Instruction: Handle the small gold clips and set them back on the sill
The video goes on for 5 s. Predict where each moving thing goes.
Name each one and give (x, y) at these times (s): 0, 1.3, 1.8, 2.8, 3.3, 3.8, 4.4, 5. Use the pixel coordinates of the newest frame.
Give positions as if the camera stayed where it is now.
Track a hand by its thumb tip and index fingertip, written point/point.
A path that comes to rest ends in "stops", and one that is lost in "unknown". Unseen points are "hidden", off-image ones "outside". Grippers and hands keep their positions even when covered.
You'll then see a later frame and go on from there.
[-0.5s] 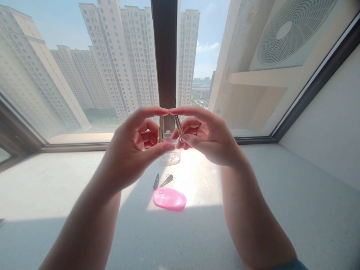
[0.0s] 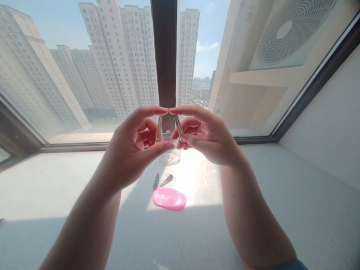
small gold hair clip: (179, 128) (181, 129) (180, 125) (184, 122) (183, 121) (185, 122) (193, 114) (185, 120)
left hand: (175, 145)/(171, 116) (163, 131)/(168, 113) (164, 132)/(164, 132) (163, 132)/(168, 131) (163, 132)/(167, 131) (164, 132)/(166, 130) (161, 128)/(162, 126) (166, 132)/(165, 128)
right hand: (186, 138)/(172, 113) (184, 135)/(173, 118) (186, 128)/(171, 114) (187, 122)/(178, 123) (187, 121)/(178, 122) (186, 125)/(182, 128) (191, 121)/(190, 130) (187, 126)/(174, 121)

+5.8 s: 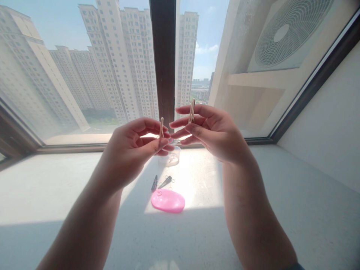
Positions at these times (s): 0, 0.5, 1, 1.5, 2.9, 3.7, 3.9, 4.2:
right hand: (188, 127)/(177, 112) (190, 124)/(177, 114) (192, 133)/(177, 127) (189, 134)/(178, 130) (193, 124)/(181, 127) (190, 127)/(177, 125) (189, 129)/(177, 126) (189, 130)/(179, 129)

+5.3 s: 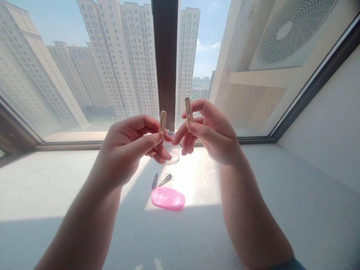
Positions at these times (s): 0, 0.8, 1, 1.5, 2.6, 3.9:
small gold hair clip: (162, 125) (164, 126) (164, 126) (164, 126) (157, 153) (154, 173)
small gold hair clip: (189, 113) (187, 113) (187, 114) (187, 115) (171, 150) (168, 169)
left hand: (163, 136)/(169, 136) (165, 136)/(167, 135) (164, 137)/(168, 136) (164, 137)/(168, 136) (158, 158)/(158, 161) (155, 175)/(156, 179)
right hand: (189, 126)/(186, 119) (190, 123)/(182, 119) (191, 123)/(184, 120) (190, 123)/(182, 120) (170, 154)/(170, 156) (167, 175)/(169, 174)

